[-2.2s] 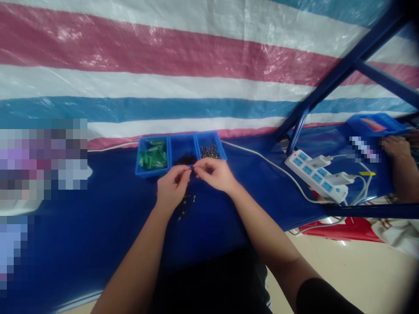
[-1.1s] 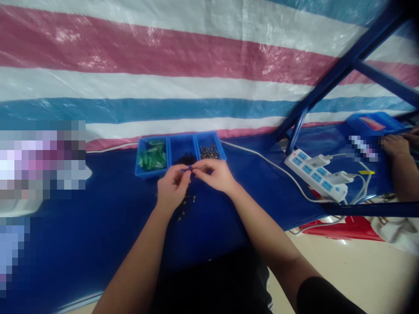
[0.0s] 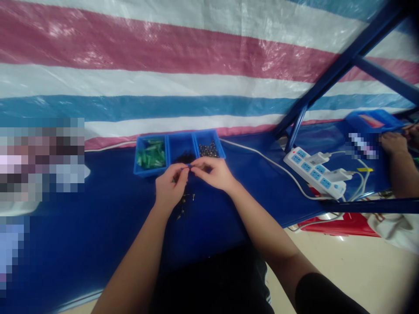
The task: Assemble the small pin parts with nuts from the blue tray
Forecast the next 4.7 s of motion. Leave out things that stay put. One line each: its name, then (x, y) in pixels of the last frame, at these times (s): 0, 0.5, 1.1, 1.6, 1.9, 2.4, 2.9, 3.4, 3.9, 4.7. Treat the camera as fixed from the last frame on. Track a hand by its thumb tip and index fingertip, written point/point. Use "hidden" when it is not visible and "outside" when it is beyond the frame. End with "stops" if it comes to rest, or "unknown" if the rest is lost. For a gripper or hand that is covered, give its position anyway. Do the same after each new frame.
small metal pin with black nut: (190, 167) (189, 167) (189, 167) (189, 166) (190, 167) (188, 169) (199, 157) (207, 151) hidden hidden
right hand: (193, 170)/(191, 166) (192, 171)/(190, 167) (192, 172)/(190, 168) (191, 170)/(190, 167) (193, 169)/(190, 166) (190, 173)/(188, 168) (200, 159)/(199, 156) (209, 153)/(208, 152) (220, 150)/(216, 149) (215, 141)/(209, 140)

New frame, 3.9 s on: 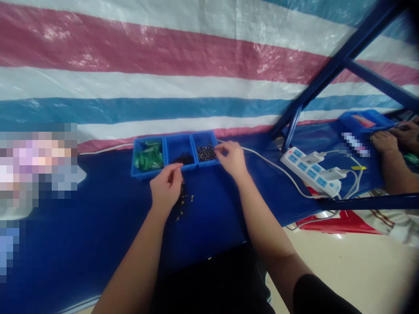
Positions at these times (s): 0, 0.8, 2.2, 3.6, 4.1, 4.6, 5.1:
right hand: (217, 151)/(214, 150) (213, 142)/(207, 141) (189, 151)/(184, 150) (187, 168)/(187, 168) (183, 170)/(187, 166) (186, 167)/(190, 163) (187, 167)/(186, 164)

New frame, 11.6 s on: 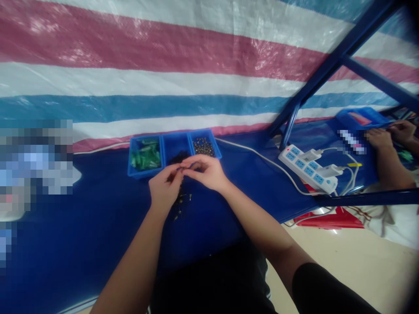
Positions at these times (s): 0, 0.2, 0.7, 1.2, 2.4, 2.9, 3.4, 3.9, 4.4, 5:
small brass-tipped pin: hidden hidden hidden hidden hidden hidden (185, 184) (185, 168) stops
left hand: (182, 171)/(181, 166) (182, 171)/(181, 165) (173, 164)/(171, 160) (172, 162)/(167, 154) (158, 163)/(161, 161) (158, 164)/(161, 161) (166, 165)/(169, 163) (185, 174)/(185, 163) (179, 170)/(179, 164) (179, 170)/(180, 165)
right hand: (183, 172)/(183, 163) (183, 170)/(182, 162) (195, 197)/(188, 191) (192, 192)/(187, 194) (184, 179)/(184, 179) (187, 176)/(186, 176) (186, 186)/(186, 185) (184, 172)/(187, 166) (185, 170)/(183, 163) (186, 169)/(183, 167)

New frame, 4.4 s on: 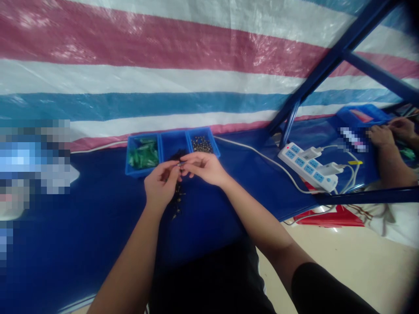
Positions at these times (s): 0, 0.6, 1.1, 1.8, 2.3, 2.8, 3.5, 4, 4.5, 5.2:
right hand: (183, 168)/(181, 162) (184, 167)/(181, 166) (185, 166)/(183, 167) (185, 165)/(182, 168) (185, 166)/(181, 166) (186, 165)/(183, 169) (185, 167)/(181, 168) (185, 168)/(186, 174) (185, 167)/(189, 176) (184, 169)/(180, 166)

